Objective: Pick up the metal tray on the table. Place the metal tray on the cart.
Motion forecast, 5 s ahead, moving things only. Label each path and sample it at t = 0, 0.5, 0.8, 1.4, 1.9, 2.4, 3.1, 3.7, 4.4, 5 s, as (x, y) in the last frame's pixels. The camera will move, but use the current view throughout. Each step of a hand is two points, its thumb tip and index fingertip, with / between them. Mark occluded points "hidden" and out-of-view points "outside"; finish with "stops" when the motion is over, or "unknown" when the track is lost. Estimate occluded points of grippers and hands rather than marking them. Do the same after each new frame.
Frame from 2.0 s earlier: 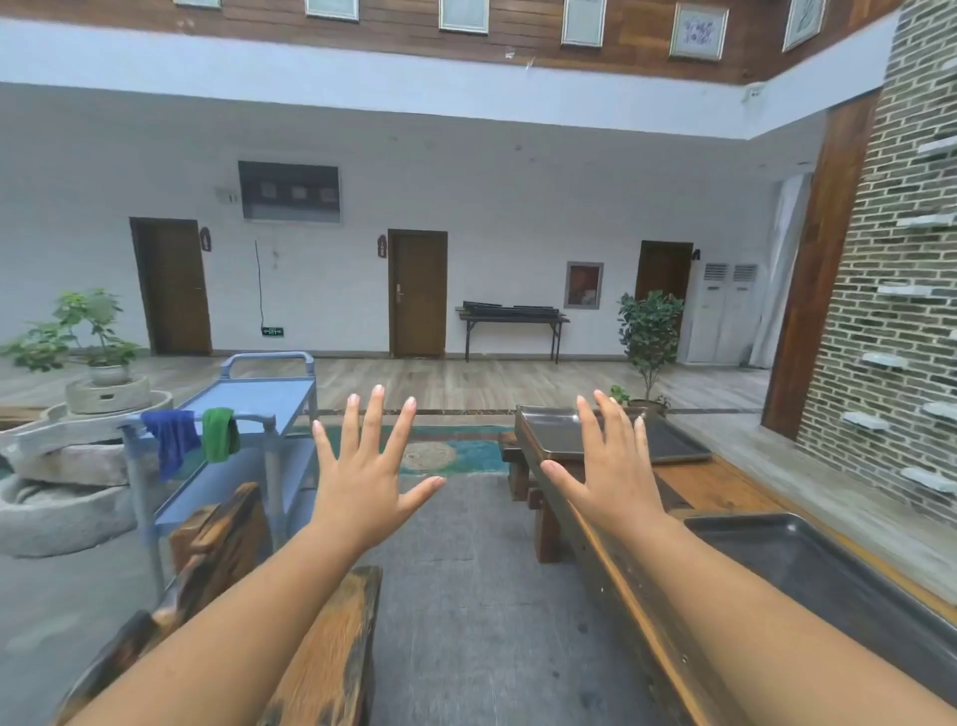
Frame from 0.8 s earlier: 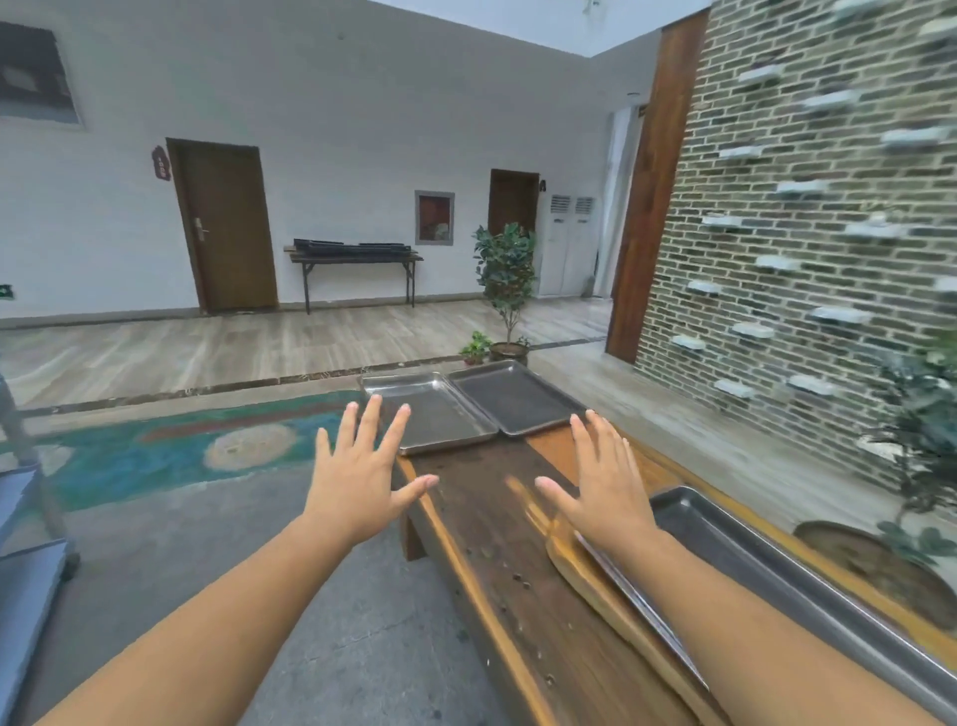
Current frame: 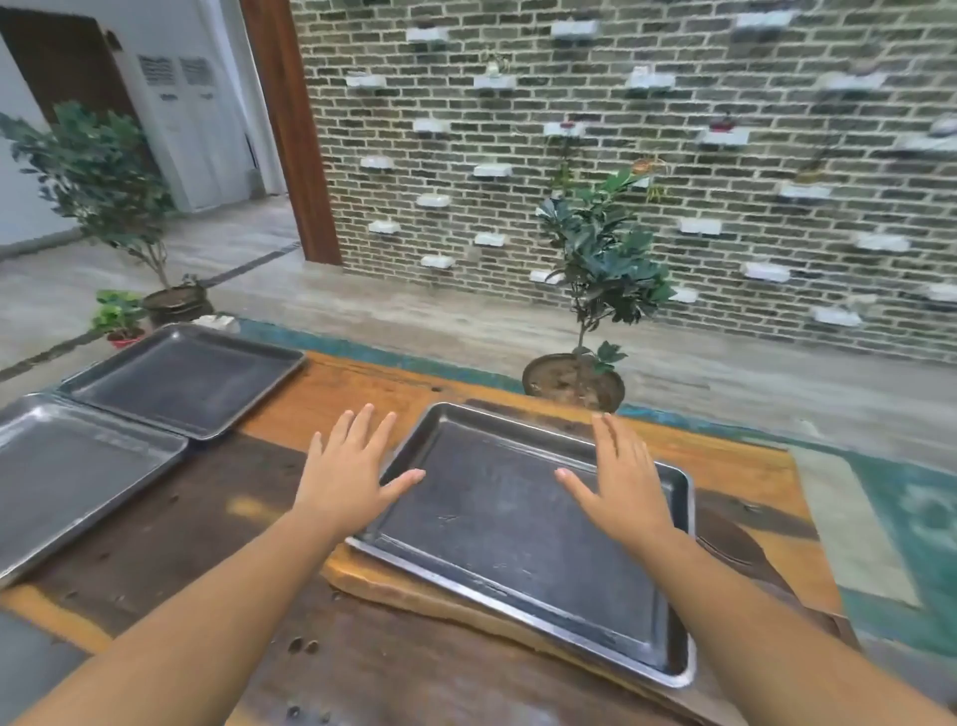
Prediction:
dark metal tray: (516, 524) (516, 524) (516, 524) (516, 524) (516, 524) (520, 520) (518, 526) (519, 470) (492, 419) (230, 487)
left hand: (420, 467)/(389, 412) (470, 479)/(455, 433) (463, 497)/(454, 456) (449, 554)/(440, 502) (452, 575)/(437, 519) (413, 503)/(404, 493) (395, 493)/(370, 496) (380, 438)/(378, 430) (307, 415)/(305, 400) outside
right hand: (561, 465)/(596, 416) (592, 507)/(632, 473) (586, 535)/(632, 512) (565, 601)/(607, 556) (573, 622)/(612, 571) (649, 586)/(689, 553) (680, 598)/(707, 617) (698, 523)/(714, 529) (705, 438)/(712, 433) (457, 415)/(459, 408)

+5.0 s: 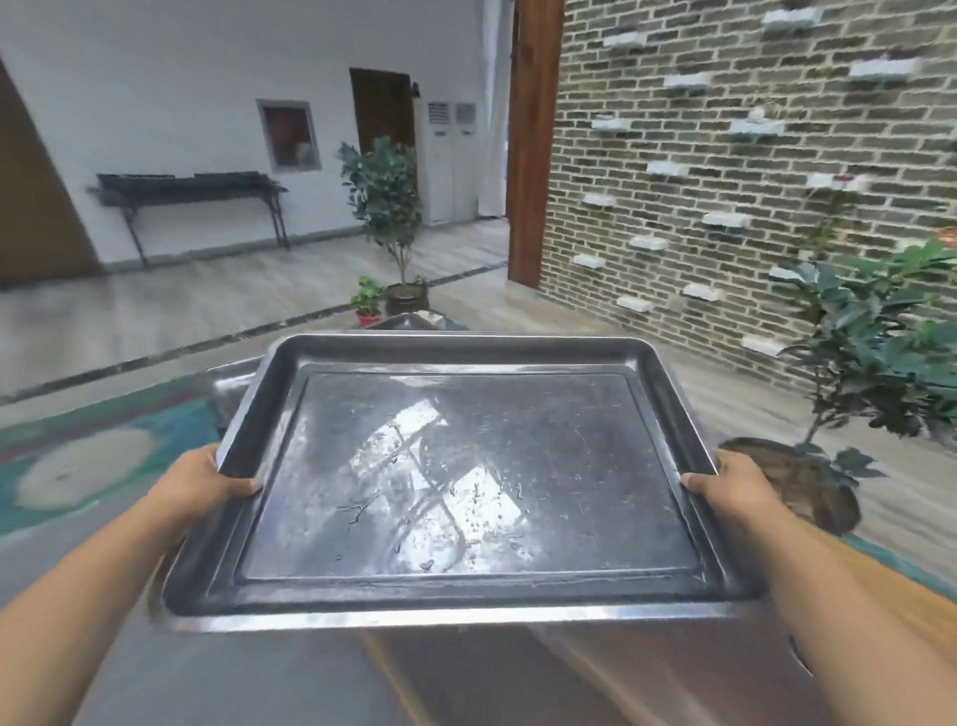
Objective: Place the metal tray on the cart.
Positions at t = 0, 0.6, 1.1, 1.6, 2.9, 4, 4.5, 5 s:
dark metal tray: (468, 472) (119, 464) outside outside outside outside outside outside
left hand: (260, 490)/(248, 470) outside outside outside outside outside outside outside
right hand: (683, 483)/(686, 477) (351, 413)/(349, 405) (222, 384)/(231, 376) (162, 344)/(160, 338) outside outside outside outside

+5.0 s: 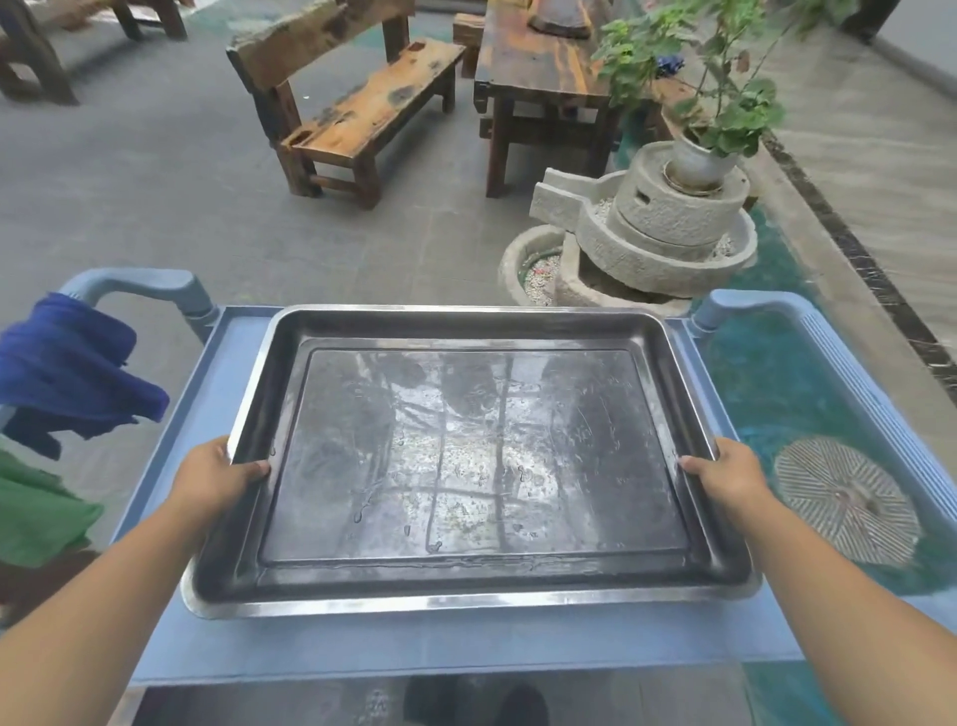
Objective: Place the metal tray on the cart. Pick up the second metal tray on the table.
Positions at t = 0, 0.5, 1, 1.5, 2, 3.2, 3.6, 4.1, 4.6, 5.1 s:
dark metal tray: (474, 454) (466, 455) (468, 458) (465, 453) (469, 460) (450, 476) (449, 475) (447, 460) stops
left hand: (268, 462)/(256, 456) (272, 465)/(261, 459) (272, 465)/(254, 450) (380, 499)/(359, 444) (424, 623)/(415, 528) (468, 629)/(429, 548) (468, 631)/(432, 551) (441, 554)/(420, 541) (466, 447)/(449, 447) (590, 446)/(582, 446)
right hand: (680, 458)/(692, 452) (667, 471)/(672, 465) (676, 468)/(687, 465) (599, 491)/(614, 460) (537, 613)/(553, 516) (578, 598)/(559, 495) (576, 597)/(559, 494) (570, 509)/(569, 467) (570, 447)/(573, 424) (697, 511)/(707, 507)

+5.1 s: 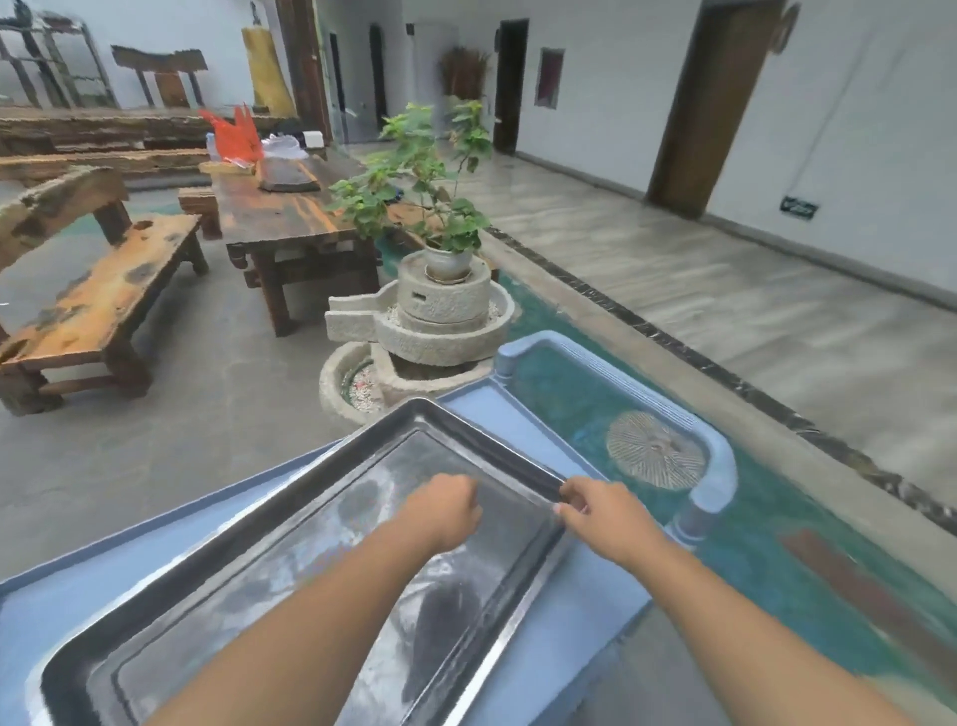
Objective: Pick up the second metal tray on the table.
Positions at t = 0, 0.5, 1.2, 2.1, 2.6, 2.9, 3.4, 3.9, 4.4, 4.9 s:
left hand: (466, 504)/(461, 508) (796, 674)/(779, 661) unknown
right hand: (557, 506)/(562, 499) outside unknown

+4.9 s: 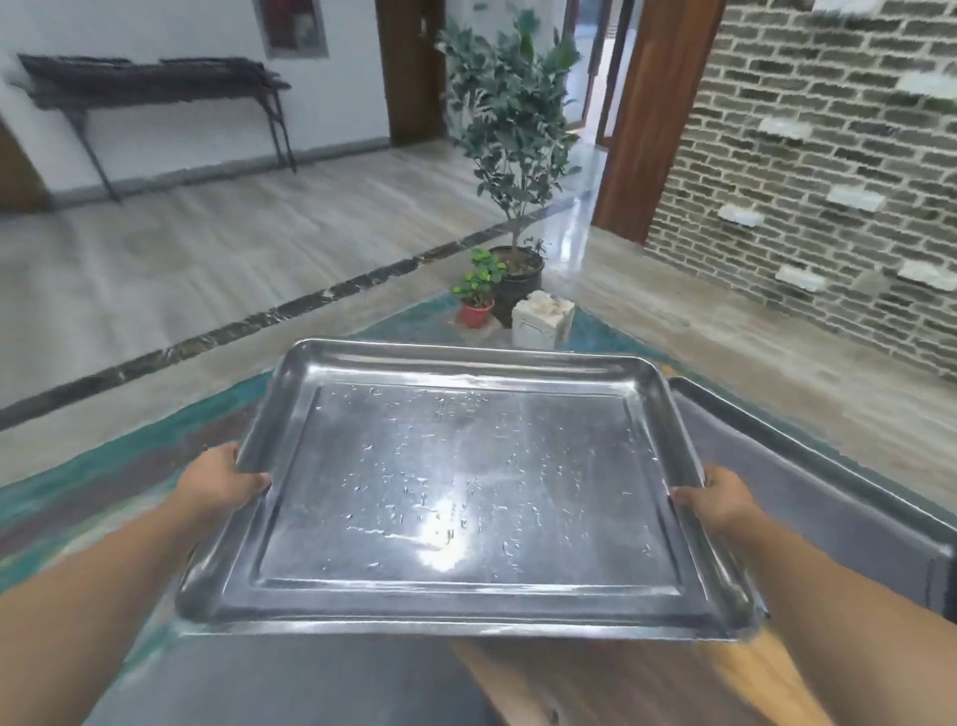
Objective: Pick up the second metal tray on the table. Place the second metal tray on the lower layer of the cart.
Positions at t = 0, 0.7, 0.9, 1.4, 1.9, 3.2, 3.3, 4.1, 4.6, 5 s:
shiny silver metal tray: (471, 484) outside outside outside outside hidden hidden hidden hidden hidden
left hand: (266, 480)/(257, 476) outside unknown
right hand: (676, 497)/(679, 487) (208, 537)/(199, 528) (29, 617)/(25, 608) outside outside outside outside outside unknown

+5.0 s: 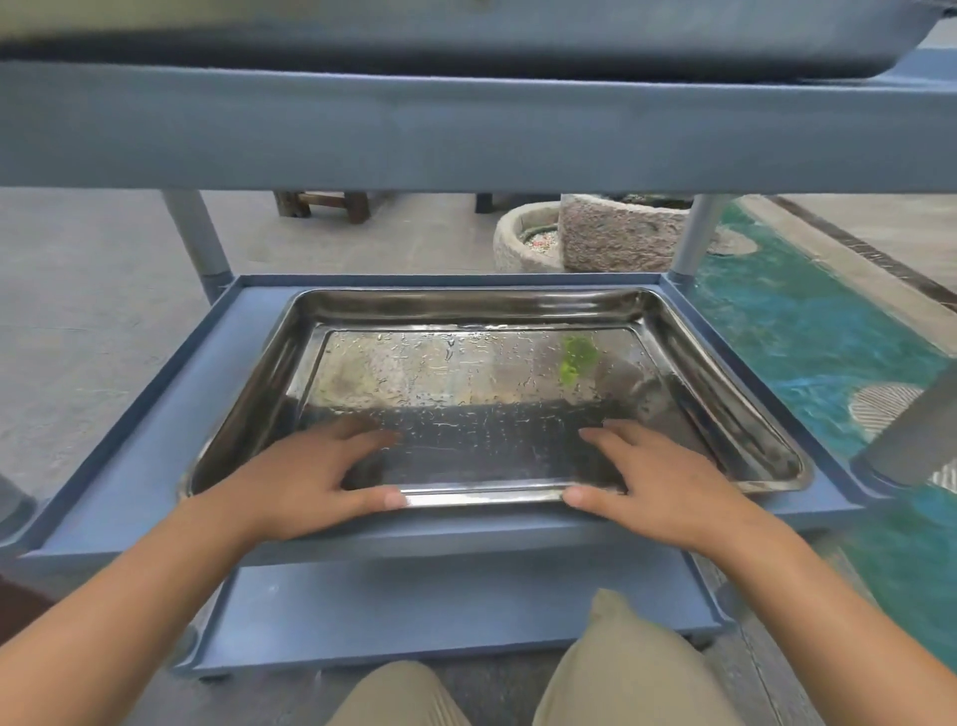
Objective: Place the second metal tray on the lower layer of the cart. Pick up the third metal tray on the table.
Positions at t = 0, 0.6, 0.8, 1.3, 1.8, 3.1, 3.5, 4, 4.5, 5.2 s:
shiny silver metal tray: (486, 401) (464, 398) (458, 397) (453, 391) (453, 382) (472, 357) (472, 357) (472, 357) hidden hidden
left hand: (401, 500)/(403, 437) (420, 513)/(404, 459) (430, 509)/(410, 456) (448, 492)/(419, 449) (456, 482)/(423, 446) (235, 291)/(294, 304) unknown
right hand: (567, 491)/(578, 429) (566, 485)/(573, 442) (572, 477)/(576, 436) (576, 458)/(583, 422) (580, 443)/(586, 413) unknown

